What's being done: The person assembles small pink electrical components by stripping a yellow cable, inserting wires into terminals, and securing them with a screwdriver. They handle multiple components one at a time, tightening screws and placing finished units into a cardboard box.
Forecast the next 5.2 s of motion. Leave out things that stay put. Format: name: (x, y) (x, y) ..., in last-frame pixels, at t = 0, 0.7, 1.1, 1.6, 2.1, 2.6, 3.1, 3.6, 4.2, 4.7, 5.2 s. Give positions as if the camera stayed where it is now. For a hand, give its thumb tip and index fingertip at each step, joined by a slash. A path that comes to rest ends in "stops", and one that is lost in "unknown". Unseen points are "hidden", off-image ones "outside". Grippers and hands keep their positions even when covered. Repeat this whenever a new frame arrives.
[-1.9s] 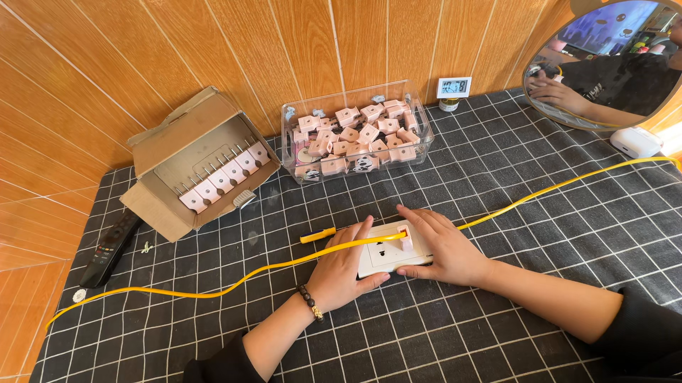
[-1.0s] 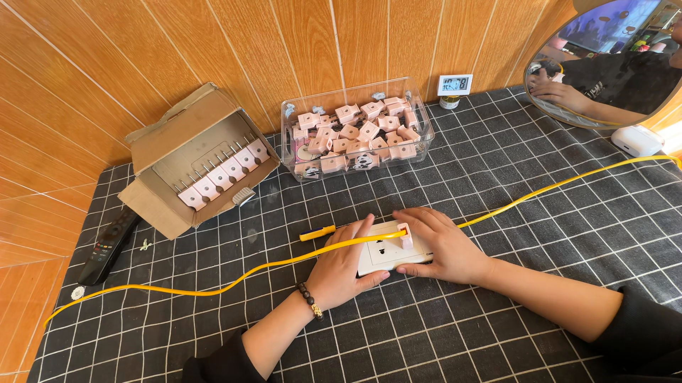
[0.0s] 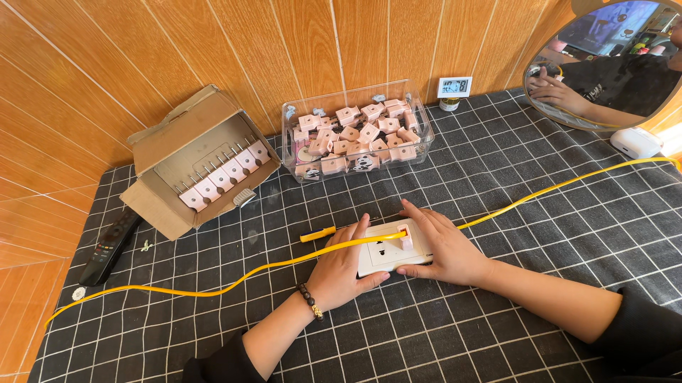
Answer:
white power socket with yellow cord: (392, 247) (393, 248) (392, 248) (392, 248) (392, 248) (392, 248) (392, 248) (393, 248) (393, 248) (390, 249) (471, 146)
yellow cable: (218, 294) (218, 294) (218, 294) (218, 294) (218, 294) (218, 294) (218, 294) (218, 294) (218, 294) (218, 331) (211, 310)
pink plug shell half: (406, 237) (406, 237) (406, 237) (406, 237) (406, 237) (406, 237) (406, 237) (406, 237) (406, 237) (405, 273) (383, 243)
left hand: (388, 274)/(369, 216) (388, 275)/(379, 223) (387, 275)/(379, 223) (386, 275)/(379, 224) (387, 274)/(380, 224) (387, 275)/(379, 222) (386, 275)/(379, 224) (388, 276)/(377, 220) (386, 276)/(382, 230) (399, 311)/(413, 288) (391, 284)/(391, 249)
right hand: (398, 274)/(401, 205) (397, 272)/(395, 219) (396, 271)/(394, 218) (396, 272)/(394, 219) (397, 273)/(395, 219) (396, 272)/(394, 219) (397, 273)/(395, 221) (397, 274)/(395, 221) (398, 274)/(398, 213) (404, 286)/(399, 228) (457, 169)/(515, 118)

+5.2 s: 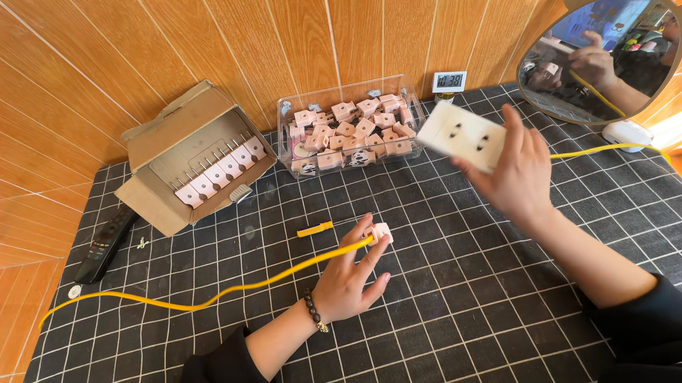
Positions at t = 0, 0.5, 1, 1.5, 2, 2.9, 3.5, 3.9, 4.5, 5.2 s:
white power socket with yellow cord: (467, 137) (474, 145) (481, 151) stops
yellow cable: (211, 302) (206, 282) (207, 277) (214, 279) (233, 271) (239, 276) (237, 272) (237, 270) (237, 277) (237, 282)
yellow-handled screwdriver: (326, 226) (326, 226) (326, 226) (326, 226) (326, 226) (345, 216) (362, 228) (363, 229) (355, 224) (353, 227)
pink plug shell half: (380, 234) (378, 231) (374, 237) (390, 220) (413, 207) (412, 207) stops
left hand: (389, 274)/(389, 239) (387, 270)/(378, 226) (380, 259)/(371, 220) (392, 274)/(386, 226) (390, 273)/(396, 246) (343, 222)/(346, 209) (358, 238)/(369, 231) (359, 241)/(370, 231) (346, 229)/(355, 220) (343, 222)/(353, 224)
right hand: (453, 161)/(509, 109) (464, 158)/(509, 119) (437, 215)/(452, 173) (412, 235)/(388, 242) (420, 211)/(406, 202) (421, 199)/(407, 194) (422, 201)/(403, 191) (415, 206)/(403, 191) (410, 218)/(406, 193) (409, 216)/(405, 193)

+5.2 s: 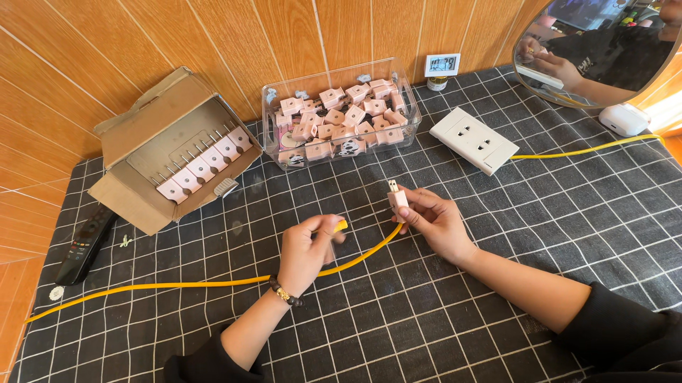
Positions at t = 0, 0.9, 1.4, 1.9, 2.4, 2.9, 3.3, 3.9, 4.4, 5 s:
left hand: (331, 217)/(342, 219) (345, 225)/(345, 206) (338, 223)/(345, 206) (337, 221)/(343, 209) (337, 219)/(346, 211) (335, 221)/(342, 218) (336, 219)/(342, 215) (347, 226)/(348, 213) (345, 228)/(348, 207) (340, 223)/(350, 213)

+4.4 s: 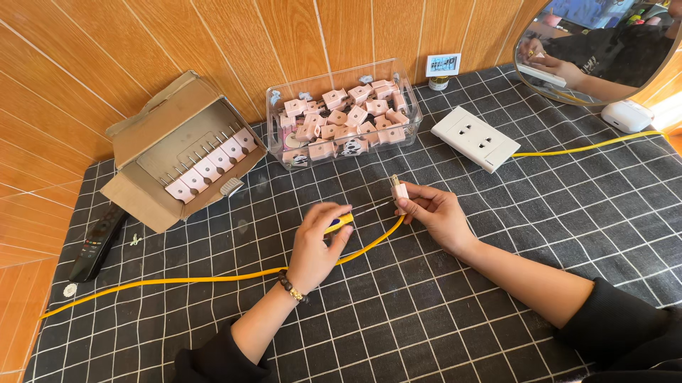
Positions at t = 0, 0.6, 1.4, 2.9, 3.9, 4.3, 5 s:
yellow-handled screwdriver: (345, 219) (344, 221) (344, 222) (363, 251) (333, 220) (353, 242) (351, 241)
pink plug shell half: (401, 194) (399, 195) (397, 197) (410, 199) (416, 169) stops
pink plug shell half: hidden hidden hidden (403, 200) (344, 178) stops
left hand: (347, 225)/(349, 205) (341, 221)/(351, 210) (338, 219)/(341, 205) (362, 254)/(361, 246) (338, 221)/(335, 217) (352, 241)/(353, 235) (351, 242)/(351, 232)
right hand: (398, 202)/(396, 183) (395, 203)/(395, 183) (392, 207)/(393, 184) (403, 197)/(412, 192) (419, 184)/(424, 152) (418, 182)/(402, 175) (390, 238)/(385, 199)

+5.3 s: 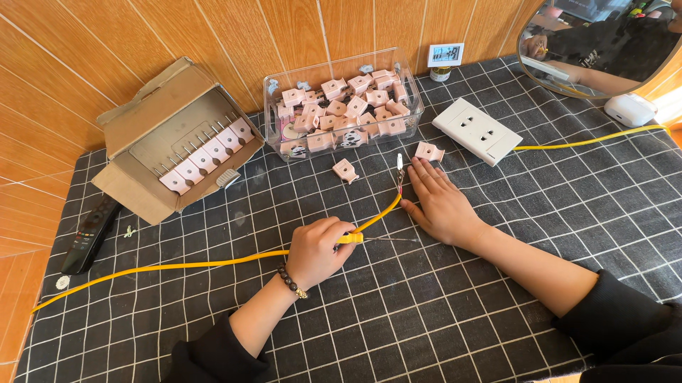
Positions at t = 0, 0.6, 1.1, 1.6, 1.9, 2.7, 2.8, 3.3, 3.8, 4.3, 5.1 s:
yellow-handled screwdriver: (355, 238) (362, 251) (359, 241) (354, 224) (348, 220) (348, 219) (347, 217) (346, 218) (348, 221) (360, 244) (365, 257)
metal plug prong: (400, 164) (409, 183) (403, 183) (396, 185) (396, 187) (394, 190) (395, 190) (394, 191) (393, 194) (398, 196) (381, 202)
left hand: (353, 239)/(354, 229) (359, 251)/(361, 244) (359, 245)/(362, 230) (355, 231)/(357, 216) (349, 222)/(353, 212) (346, 223)/(352, 215) (344, 223)/(350, 211) (345, 220)/(351, 207) (344, 217)/(350, 217) (363, 250)/(358, 241) (365, 259)/(364, 249)
right hand: (400, 206)/(408, 170) (408, 188)/(406, 180) (411, 180)/(408, 174) (409, 186)/(403, 181) (411, 188)/(405, 182) (407, 192)/(401, 188) (406, 194)/(401, 189) (404, 195)/(398, 193) (402, 198)/(396, 194) (407, 187)/(401, 183) (403, 194)/(389, 188)

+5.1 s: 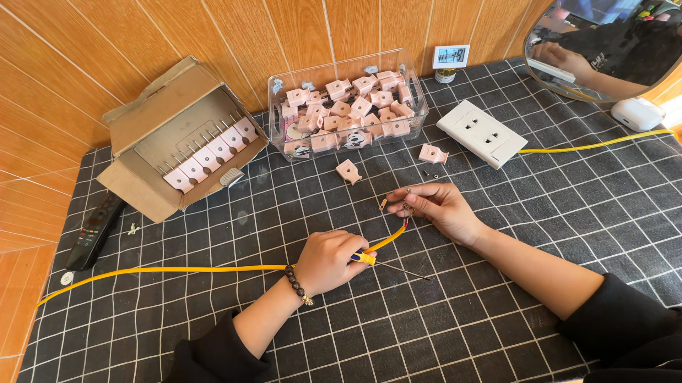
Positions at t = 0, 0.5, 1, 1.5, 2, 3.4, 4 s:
yellow cable: (226, 268) (225, 270) (225, 267) (225, 269) (226, 269) (219, 254) (219, 254)
yellow-handled screwdriver: (367, 259) (367, 245) (348, 218) (352, 223) (349, 223) (351, 238) (368, 276)
metal plug prong: (409, 206) (410, 201) (411, 197) (408, 201) (408, 200) (418, 191) (388, 252)
left hand: (367, 260)/(366, 251) (379, 257)/(373, 228) (348, 221)/(353, 210) (348, 224)/(355, 217) (355, 224)/(355, 210) (352, 237)/(353, 225) (375, 256)/(390, 247)
right hand: (406, 195)/(392, 190) (407, 200)/(401, 198) (410, 193)/(404, 193) (405, 198)/(404, 201) (404, 197)/(403, 200) (423, 177)/(414, 183) (385, 263)/(379, 247)

